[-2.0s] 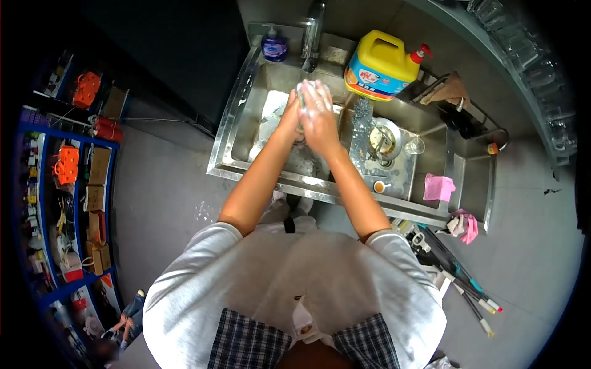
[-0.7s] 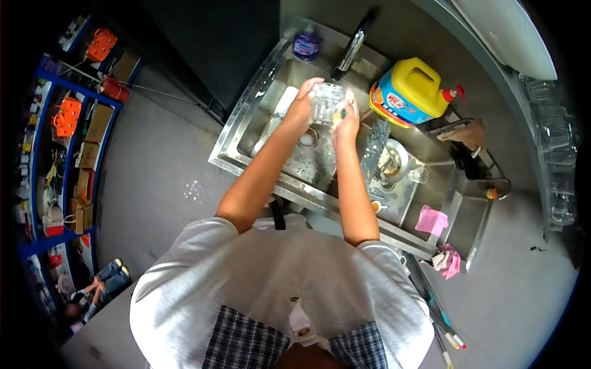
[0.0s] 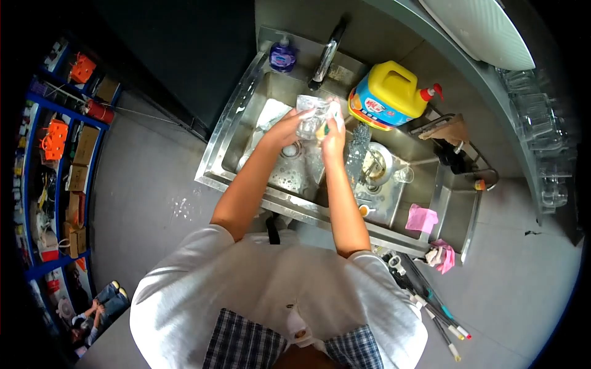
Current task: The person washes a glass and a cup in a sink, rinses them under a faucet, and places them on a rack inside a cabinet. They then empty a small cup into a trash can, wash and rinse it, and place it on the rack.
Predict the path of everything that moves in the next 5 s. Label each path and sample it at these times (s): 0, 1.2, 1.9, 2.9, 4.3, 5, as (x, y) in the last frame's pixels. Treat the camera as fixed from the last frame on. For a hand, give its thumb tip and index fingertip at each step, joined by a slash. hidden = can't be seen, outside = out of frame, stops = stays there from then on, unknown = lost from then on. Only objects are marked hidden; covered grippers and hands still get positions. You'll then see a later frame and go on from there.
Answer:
clear drinking glass: (312, 116) (304, 129) (305, 128) (304, 135) (297, 124) (298, 112)
green and yellow sponge: (323, 130) (316, 136) (313, 125) (314, 120) (344, 152) (344, 152)
left hand: (312, 112)/(317, 107) (295, 140)/(309, 114) (303, 145)/(301, 123) (313, 147)/(314, 128) (280, 107)/(305, 113) (279, 96)/(305, 101)
right hand: (328, 117)/(333, 101) (316, 109)/(307, 112) (312, 109)/(307, 121) (309, 112)/(308, 119) (321, 79)/(322, 76) (318, 79)/(322, 77)

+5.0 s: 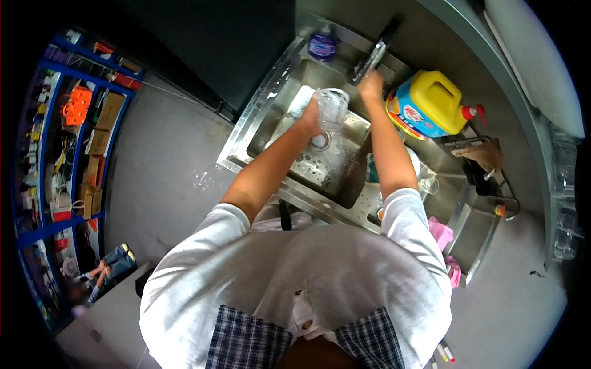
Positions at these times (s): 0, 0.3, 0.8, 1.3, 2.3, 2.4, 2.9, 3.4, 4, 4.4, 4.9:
clear drinking glass: (332, 109) (334, 107) (339, 102) (336, 108) (334, 120) (333, 121) (337, 112) (334, 113) (343, 98) (342, 98) (338, 103)
left hand: (315, 89)/(341, 98) (319, 87)/(346, 96) (321, 83)/(347, 91) (323, 91)/(342, 97) (330, 104)/(338, 95) (330, 107)/(337, 96) (331, 110)/(337, 102) (348, 120)/(352, 118) (331, 91)/(348, 93) (327, 99)/(335, 99) (331, 94)/(341, 97)
right hand: (358, 75)/(363, 74) (358, 76)/(362, 75) (357, 79)/(360, 80) (334, 99)/(341, 91) (338, 105)/(336, 108) (340, 105)/(334, 106) (351, 109)/(353, 102) (340, 96)/(348, 89) (332, 102)/(345, 84) (340, 93)/(351, 87) (341, 95)/(345, 88)

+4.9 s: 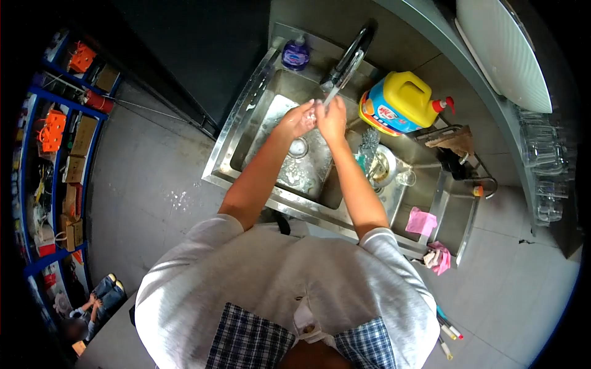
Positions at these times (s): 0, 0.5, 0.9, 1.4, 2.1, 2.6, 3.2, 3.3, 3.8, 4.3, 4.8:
clear drinking glass: (318, 110) (315, 115) (323, 109) (320, 111) (313, 130) (319, 102) (321, 108) (325, 110) (313, 126) (300, 125) (319, 116)
left hand: (310, 101)/(319, 103) (302, 98)/(308, 106) (334, 120)/(321, 98) (329, 127)/(317, 96) (322, 124)/(317, 118) (330, 120)/(315, 95) (313, 103)/(315, 105) (317, 101)/(314, 107) (304, 133)/(297, 112) (296, 144)/(284, 120) (303, 106)/(318, 111)
right hand: (322, 101)/(324, 95) (318, 107)/(320, 103) (336, 111)/(319, 111) (329, 80)/(330, 81) (336, 91)/(341, 80) (337, 93)/(332, 92) (340, 102)/(326, 101) (337, 104)/(321, 99) (315, 118)/(305, 118) (307, 125)/(298, 125) (338, 89)/(337, 94)

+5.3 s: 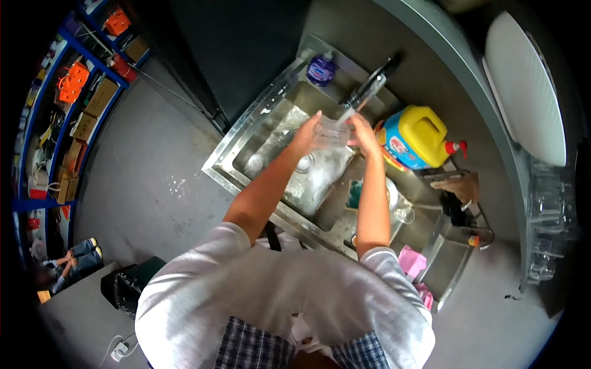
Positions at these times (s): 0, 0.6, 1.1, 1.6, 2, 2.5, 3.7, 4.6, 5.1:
clear drinking glass: (332, 133) (329, 134) (324, 131) (315, 143) (323, 144) (323, 153) (324, 139) (299, 159) (292, 175)
left hand: (321, 113)/(329, 120) (336, 150)/(332, 116) (321, 151)/(322, 118) (309, 157)/(313, 135) (312, 150)/(319, 129) (320, 161)/(325, 139) (326, 156)/(329, 136) (301, 147)/(304, 155) (301, 169)/(302, 174)
right hand: (352, 115)/(347, 115) (338, 135)/(325, 130) (334, 139)/(326, 136) (321, 144)/(308, 138) (337, 138)/(325, 135) (316, 149)/(315, 150) (340, 133)/(341, 128) (315, 135)/(314, 134) (302, 155)/(303, 165)

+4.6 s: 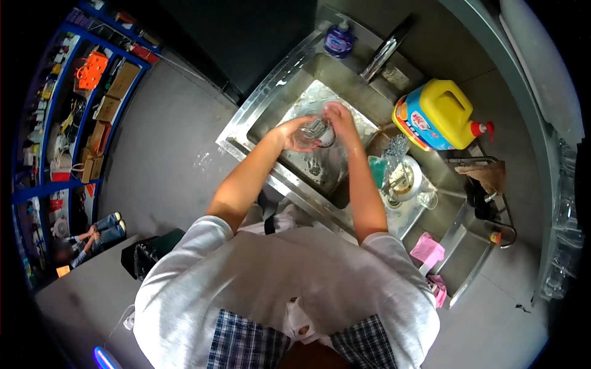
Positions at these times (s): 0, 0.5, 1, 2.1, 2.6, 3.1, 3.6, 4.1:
clear drinking glass: (312, 131) (305, 147) (266, 125) (314, 165) (183, 132) (197, 117) (236, 95) (236, 69)
black-framed glass cabinet door: (198, 74) (198, 74) (198, 74) (182, 92) (152, 122) (147, 120) (155, 112) (154, 146)
left hand: (314, 118)/(318, 127) (312, 140)/(316, 146) (259, 149)/(256, 102) (191, 147)/(189, 137) (122, 179)/(117, 169) (99, 160)/(103, 153) (109, 167)/(113, 157) (118, 158)/(111, 157)
right hand: (329, 106)/(328, 105) (316, 127)/(317, 137) (258, 126)/(272, 111) (305, 152)/(324, 147) (189, 126)/(180, 127) (196, 108)/(198, 113) (237, 89)/(238, 92) (230, 71)/(242, 67)

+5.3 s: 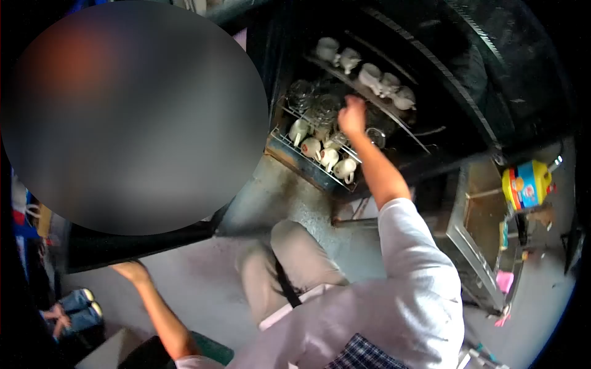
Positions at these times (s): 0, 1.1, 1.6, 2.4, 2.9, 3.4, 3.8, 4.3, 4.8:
black-framed glass cabinet door: (139, 235) (388, 97) (395, 107) hidden hidden hidden hidden (395, 124) (395, 124)
small white cup with handle: hidden (471, 276) (471, 276) (471, 276) (471, 276) (466, 275) (523, 256) (557, 226) (558, 227)
left hand: (114, 250)/(101, 243) (427, 222)/(439, 190) (441, 203)/(445, 172) (439, 258)/(434, 255) (410, 368)/outside (476, 317)/(474, 312) (518, 260)/(517, 258) (558, 219)/(554, 218) (559, 234)/(558, 215)
right hand: (345, 108)/(349, 98) (517, 266)/(519, 260) (513, 221)/(514, 218) (490, 268)/(488, 269) (482, 270)/(479, 271) (469, 277)/(468, 277) (522, 261)/(521, 260) (553, 237)/(552, 233) (555, 227)/(555, 238)

